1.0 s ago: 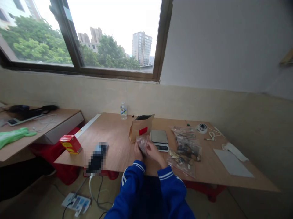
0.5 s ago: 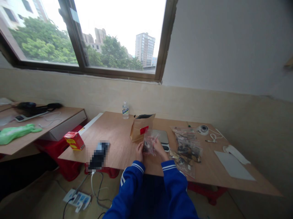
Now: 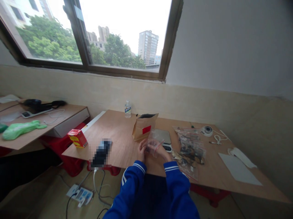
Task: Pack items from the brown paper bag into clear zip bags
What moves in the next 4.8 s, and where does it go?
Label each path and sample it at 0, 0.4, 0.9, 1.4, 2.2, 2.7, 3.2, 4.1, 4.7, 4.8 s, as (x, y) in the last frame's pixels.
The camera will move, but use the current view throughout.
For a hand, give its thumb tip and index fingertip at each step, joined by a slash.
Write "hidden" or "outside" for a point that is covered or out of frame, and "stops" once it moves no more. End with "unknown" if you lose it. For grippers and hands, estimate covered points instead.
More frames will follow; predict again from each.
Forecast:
clear zip bag: (152, 145) (152, 144) (149, 143) (149, 143) (150, 143) (151, 142) (160, 151) (143, 151) stops
clear zip bag: (187, 166) (187, 166) (187, 166) (187, 166) (187, 166) (187, 166) (187, 166) (182, 163) (181, 160) (180, 157)
dark dried herb pieces: hidden hidden (158, 145) (155, 134) (150, 116) hidden hidden hidden hidden hidden
left hand: (146, 146)/(145, 140) (146, 146)/(146, 142) (145, 145)/(145, 142) (145, 145)/(145, 143) (146, 145)/(145, 143) (146, 145)/(146, 142) (150, 146)/(154, 147) (139, 144)/(136, 143) (144, 154)/(146, 150) (149, 154)/(150, 152)

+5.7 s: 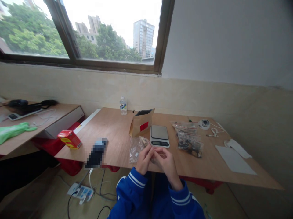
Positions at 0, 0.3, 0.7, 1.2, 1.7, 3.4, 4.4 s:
clear zip bag: (148, 150) (150, 150) (163, 154) (151, 149) (136, 142) (135, 145) (139, 143)
handful of dark and pale herb slices: hidden hidden hidden hidden hidden (137, 145) (148, 108)
left hand: (154, 149)/(155, 154) (156, 151)/(156, 158) (155, 153)/(152, 161) (144, 143)/(149, 144) (133, 141)/(137, 137) (136, 141)/(138, 137) (134, 141)/(140, 139)
right hand: (153, 150)/(153, 152) (157, 150)/(156, 153) (172, 146)/(172, 148) (160, 138)/(160, 138) (144, 138)/(138, 137) (137, 150)/(133, 142) (148, 112)/(149, 107)

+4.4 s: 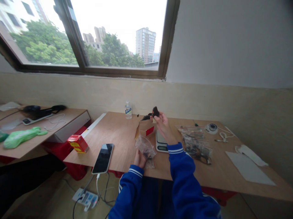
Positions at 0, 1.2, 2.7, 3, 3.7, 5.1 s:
small bunch of dried herbs: hidden hidden (151, 155) (152, 149) (154, 138) (151, 116)
left hand: (140, 146)/(146, 144) (140, 147)/(144, 143) (142, 148)/(140, 142) (140, 146)/(144, 142) stops
right hand: (155, 117)/(155, 112) (156, 121)/(150, 115) (148, 163)/(147, 159) (148, 156)/(148, 153) (152, 141)/(152, 138) (148, 117)/(149, 115)

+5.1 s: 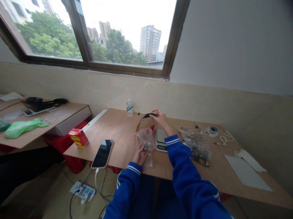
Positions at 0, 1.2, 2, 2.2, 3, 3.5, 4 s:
clear zip bag: (145, 141) (150, 143) (150, 142) (149, 141) (145, 140) (145, 140) (152, 143)
pinch of dried herb bits: hidden hidden hidden (153, 146) (157, 110) hidden hidden
left hand: (145, 146)/(143, 140) (146, 149)/(146, 142) (146, 148)/(147, 143) (145, 148)/(145, 143) (143, 147)/(142, 141) (143, 147)/(142, 141) (148, 151)/(149, 143)
right hand: (150, 116)/(151, 113) (148, 148)/(146, 144) (147, 145)/(145, 143) (147, 144)/(147, 142) (156, 112)/(157, 111) (152, 115)/(149, 112) (156, 137)/(156, 136)

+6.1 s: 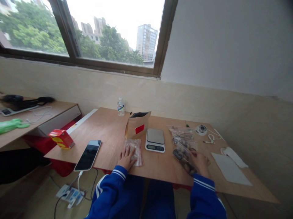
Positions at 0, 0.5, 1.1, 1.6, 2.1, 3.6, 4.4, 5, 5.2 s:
clear zip bag: (134, 152) (138, 162) stops
clear zip bag: (185, 158) (157, 152) (141, 156) (154, 154) (144, 147) (132, 147) (135, 145) stops
handful of brown dried herbs: hidden hidden hidden hidden hidden (140, 144) (149, 121) (140, 113) (137, 114)
left hand: (134, 159)/(134, 149) (154, 158)/(157, 159) (146, 154)/(147, 162) (142, 155)/(141, 167) (137, 146)/(146, 146) (133, 144)/(137, 141) stops
right hand: (190, 153)/(190, 153) (160, 151)/(158, 152) (145, 156)/(147, 160) (168, 144)/(169, 148) (154, 142)/(153, 142) (139, 148)/(137, 142) (150, 124)/(152, 121) (138, 116)/(140, 110) (139, 117)/(136, 115)

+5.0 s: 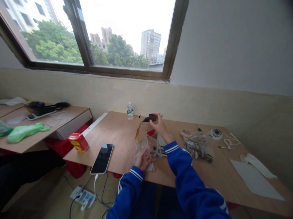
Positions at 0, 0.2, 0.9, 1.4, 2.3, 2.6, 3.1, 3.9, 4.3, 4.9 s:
dark dried herb pieces: hidden hidden hidden hidden hidden (155, 148) (157, 149) (155, 148) (156, 145) (159, 113)
left hand: (146, 149)/(151, 147) (147, 148)/(150, 146) (147, 149)/(151, 146) (146, 149)/(151, 146) (146, 154)/(146, 144) (150, 154)/(149, 146) (149, 151)/(149, 146) (148, 150)/(148, 146) (147, 149)/(149, 146) (145, 148)/(147, 145)
right hand: (151, 120)/(152, 114) (151, 121)/(148, 119) (152, 122)/(147, 119) (152, 118)/(153, 113) (155, 141)/(150, 141) (153, 154)/(148, 149) (152, 154)/(150, 147) (150, 151)/(149, 145) (152, 147)/(150, 142) (155, 115)/(155, 110)

